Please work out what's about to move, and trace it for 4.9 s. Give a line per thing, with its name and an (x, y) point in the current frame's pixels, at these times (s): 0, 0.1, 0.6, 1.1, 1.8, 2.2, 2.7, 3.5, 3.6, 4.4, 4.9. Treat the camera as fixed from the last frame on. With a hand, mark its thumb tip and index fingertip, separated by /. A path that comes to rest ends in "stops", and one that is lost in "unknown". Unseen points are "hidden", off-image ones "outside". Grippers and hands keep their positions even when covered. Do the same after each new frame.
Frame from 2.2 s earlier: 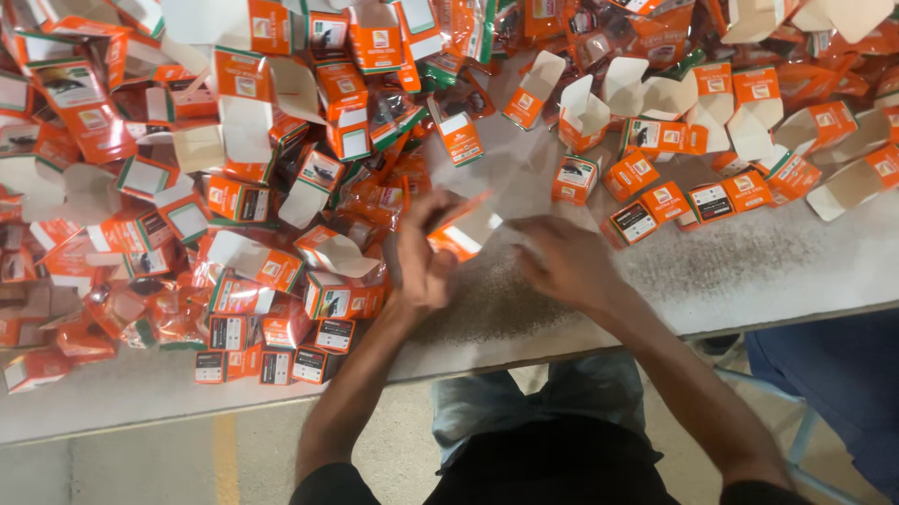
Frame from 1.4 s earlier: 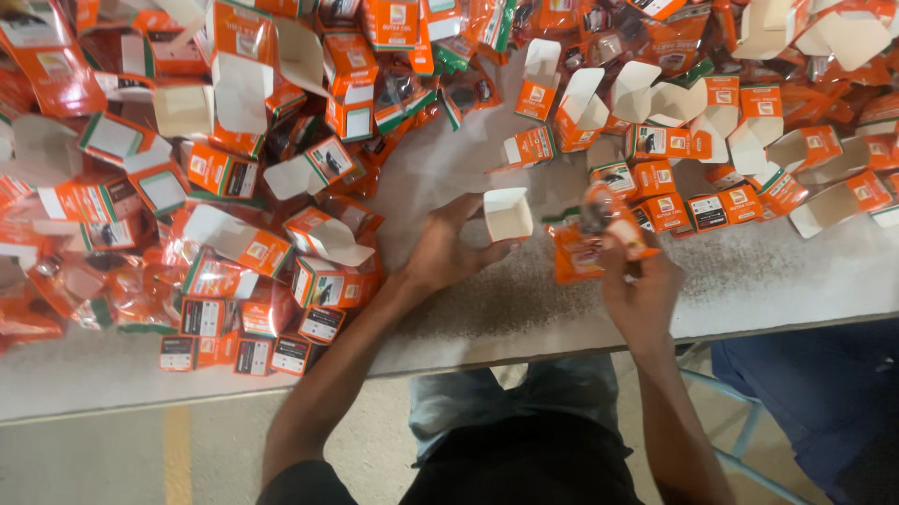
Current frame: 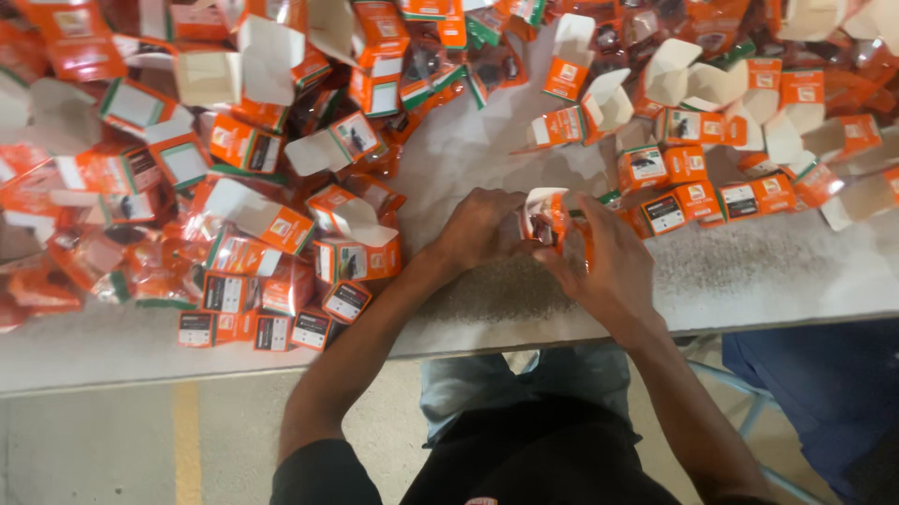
small orange carton: (542, 219) (541, 215) (534, 218) (537, 218) (536, 200) (537, 203) (540, 217) (531, 215) (528, 213) (506, 260) (723, 257)
small orange carton: (558, 128) (558, 128) (558, 128) (558, 128) (558, 128) (558, 128) (558, 128) (558, 128) (558, 128) (558, 128) (587, 153)
orange and clear plastic pouch: (549, 224) (547, 221) (530, 226) (538, 220) (536, 203) hidden hidden hidden hidden hidden hidden
left hand: (536, 251)/(530, 208) (537, 249)/(530, 209) (532, 254)/(532, 216) (532, 251)/(529, 206) (532, 229)/(509, 181) (528, 241)/(536, 216) (525, 239)/(534, 214) (525, 240)/(531, 211) (519, 238)/(529, 207) (499, 223)/(507, 190) (514, 180)/(502, 171)
right hand: (544, 250)/(564, 209) (547, 253)/(554, 207) (531, 222)/(540, 211) (551, 249)/(536, 216) (543, 238)/(559, 196) (540, 239)/(543, 203) (543, 237)/(555, 210) (543, 233)/(540, 212) (542, 229)/(539, 210) (518, 283)/(519, 269) (712, 272)/(731, 262)

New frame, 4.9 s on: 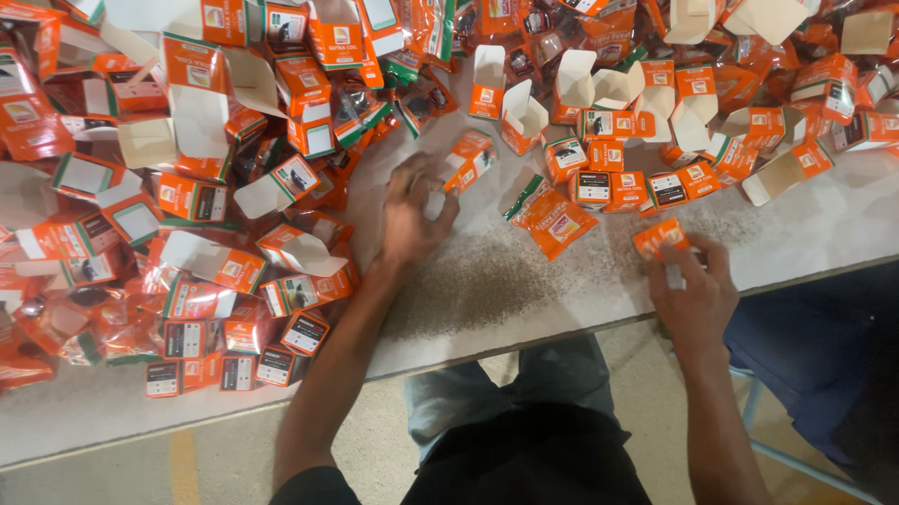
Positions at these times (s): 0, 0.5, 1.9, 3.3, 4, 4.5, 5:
small orange carton: (659, 238) (667, 211) stops
small orange carton: (466, 161) (398, 217) (481, 234) (490, 220) (491, 218) (488, 217) (483, 235)
orange and clear plastic pouch: (426, 100) (422, 98) (499, 231) (492, 226) hidden hidden hidden
left hand: (454, 192)/(442, 185) (429, 214)/(415, 196) (493, 266)/(485, 192) (490, 250)/(482, 217) (481, 256)/(485, 222) (481, 251)/(480, 227) (469, 263)/(477, 242)
right hand: (652, 254)/(667, 242) (420, 163)/(395, 106) (504, 246)/(503, 210) (489, 240)/(489, 220) (498, 254)/(493, 220) (500, 252)/(490, 221) (495, 260)/(493, 243)

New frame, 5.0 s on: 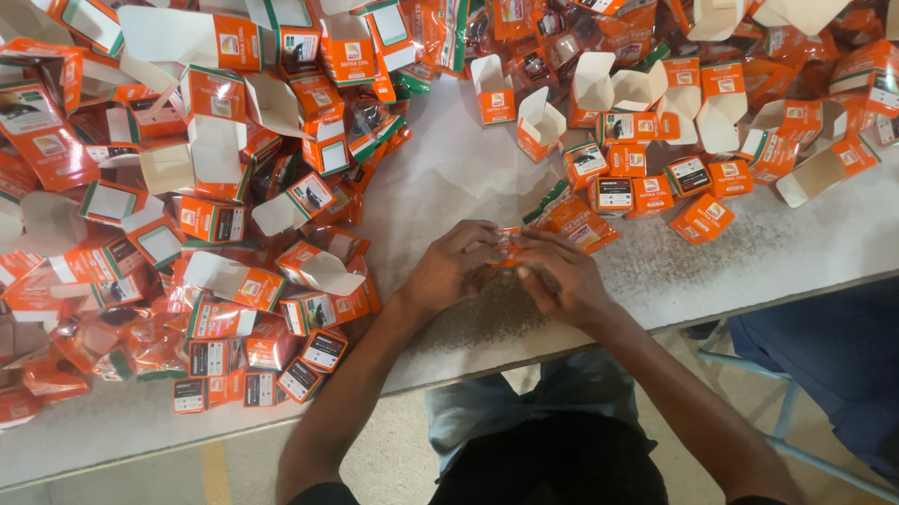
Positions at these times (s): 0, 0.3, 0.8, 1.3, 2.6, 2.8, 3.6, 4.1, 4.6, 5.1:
small orange carton: (508, 247) (505, 245) (507, 247) (646, 267) (671, 234) stops
small orange carton: hidden hidden hidden hidden (484, 214) (525, 225) (533, 249) (532, 245) (536, 247) (540, 241)
small orange carton: hidden hidden hidden hidden (416, 178) (436, 184) stops
orange and clear plastic pouch: (573, 220) (573, 220) (573, 220) (573, 220) (573, 290) (598, 250) (532, 249) (529, 252) (534, 252) (540, 245)
left hand: (495, 274)/(502, 254) (501, 271)/(505, 243) (499, 277)/(503, 262) (496, 275)/(509, 248) (499, 236)/(463, 172) (518, 266)/(511, 197) (520, 279)/(518, 224) (525, 281)/(519, 226) (529, 279)/(520, 229) (536, 271)/(519, 223)
right hand: (521, 271)/(519, 254) (516, 262)/(514, 249) (519, 277)/(515, 261) (644, 300)/(645, 280) (568, 284)/(581, 240) (599, 253)/(616, 216) (532, 275)/(539, 235) (531, 245)/(540, 240) (523, 293)/(531, 246) (530, 276)/(549, 222)

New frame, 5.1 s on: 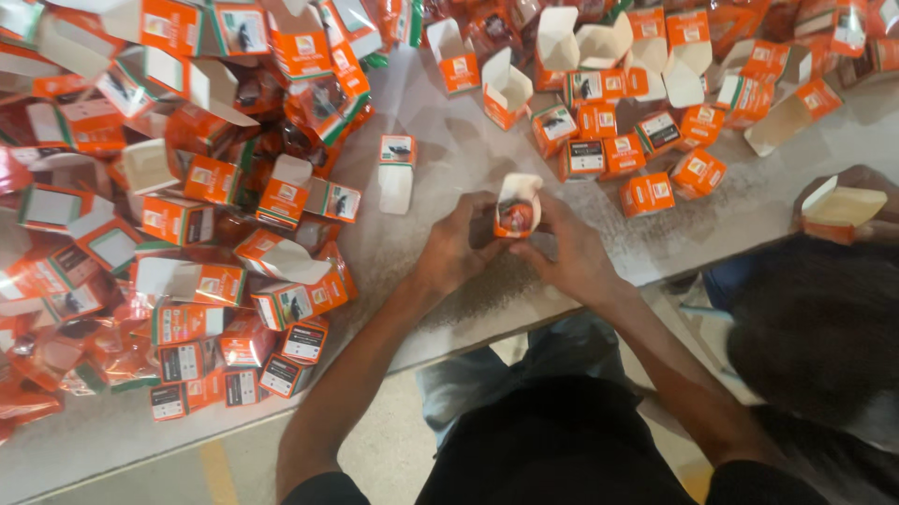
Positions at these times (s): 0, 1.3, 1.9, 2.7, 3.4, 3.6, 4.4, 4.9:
small orange carton: (515, 212) (509, 232) (509, 233) (582, 193) (612, 204) stops
small orange carton: (396, 160) (396, 160) (396, 160) (402, 148) (415, 176) (434, 182) (468, 194) (486, 210)
orange and clear plastic pouch: hidden hidden hidden hidden hidden (433, 68) (506, 164) (503, 197)
left hand: (515, 243)/(494, 195) (504, 253)/(508, 230) (503, 253)/(508, 234) (415, 187)/(428, 166) (444, 181)/(427, 163) (470, 214)/(438, 156) (492, 226)/(469, 156) (504, 246)/(490, 169)
right hand: (509, 248)/(523, 192) (521, 251)/(535, 250) (521, 247)/(520, 228) (561, 221)/(563, 186) (396, 78)/outside (442, 92)/(407, 27) (524, 181)/(522, 165) (511, 213)/(513, 192)

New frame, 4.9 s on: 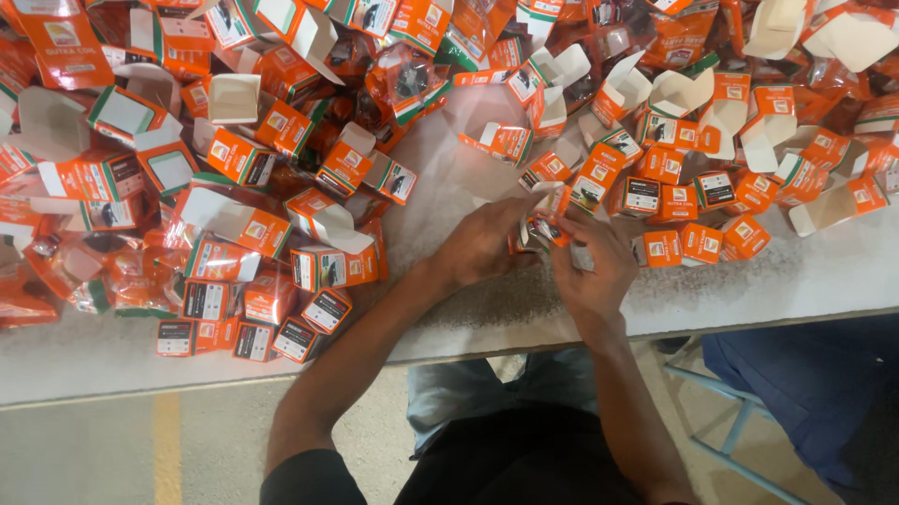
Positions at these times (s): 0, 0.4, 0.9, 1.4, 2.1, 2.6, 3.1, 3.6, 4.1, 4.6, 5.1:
small orange carton: (537, 224) (531, 228) (534, 230) (536, 225) (536, 222) (529, 222) (522, 217) (522, 230) (522, 236) (516, 237) (652, 280)
small orange carton: (596, 174) (596, 174) (596, 174) (596, 174) (596, 174) (596, 174) (596, 174) (596, 174) (596, 174) (596, 174) (575, 237)
orange and clear plastic pouch: (549, 217) (539, 228) (534, 240) hidden hidden hidden hidden hidden hidden hidden hidden
left hand: (534, 264)/(543, 187) (533, 265)/(546, 189) (535, 271)/(548, 192) (529, 264)/(547, 188) (534, 254)/(525, 187) (516, 255)/(525, 213) (508, 250)/(521, 202) (507, 256)/(517, 234) (510, 258)/(519, 229) (499, 268)/(509, 253) (543, 270)/(548, 206)
right hand: (553, 235)/(562, 215) (561, 257)/(555, 220) (543, 262)/(541, 227) (538, 237)/(541, 228) (511, 274)/(538, 224) (523, 264)/(534, 220) (530, 253)/(522, 222) (524, 256)/(532, 238) (528, 254)/(526, 230) (524, 271)/(519, 253) (647, 304)/(657, 293)

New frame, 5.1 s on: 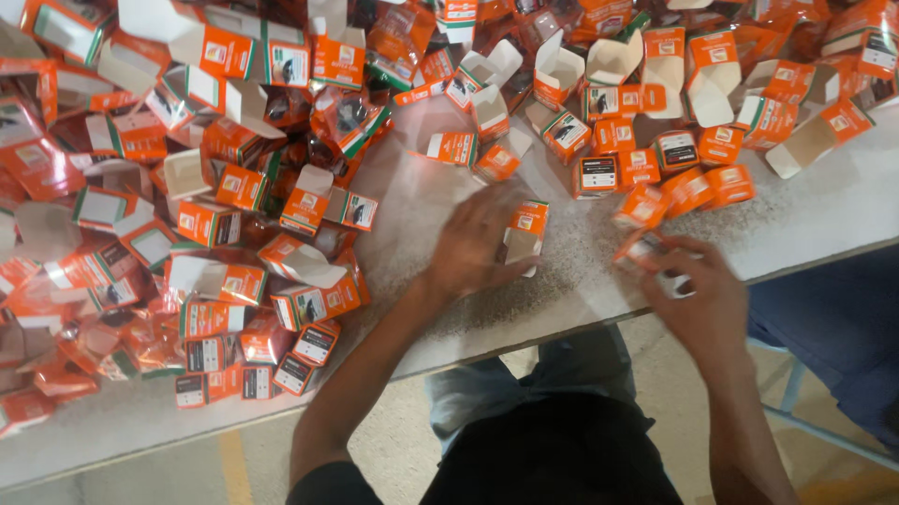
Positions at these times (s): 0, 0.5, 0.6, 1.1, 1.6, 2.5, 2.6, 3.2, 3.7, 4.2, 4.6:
small orange carton: (641, 251) (697, 195) stops
small orange carton: (525, 231) (472, 285) (469, 293) (466, 279) (482, 255) (499, 248) stops
orange and clear plastic pouch: (348, 121) (348, 121) (348, 121) (410, 144) (513, 241) (511, 249) (509, 252) (508, 259) (503, 259) (503, 257) hidden
left hand: (528, 262)/(516, 199) (494, 282)/(470, 251) (488, 285)/(471, 260) (476, 308)/(478, 250) (513, 281)/(484, 224) (524, 289)/(504, 234) (521, 288)/(501, 226) (509, 294)/(493, 226) (520, 286)/(495, 231) (508, 274)/(478, 228) (499, 288)/(495, 255)
right hand: (643, 276)/(651, 263) (456, 202)/(443, 176) (388, 195)/(354, 151) (418, 165)/(401, 139) (531, 258)/(540, 236) (512, 275)/(513, 240) (511, 293)/(510, 247) (530, 281)/(520, 247) (513, 269)/(513, 247) (498, 292)/(504, 249) (509, 285)/(507, 255)

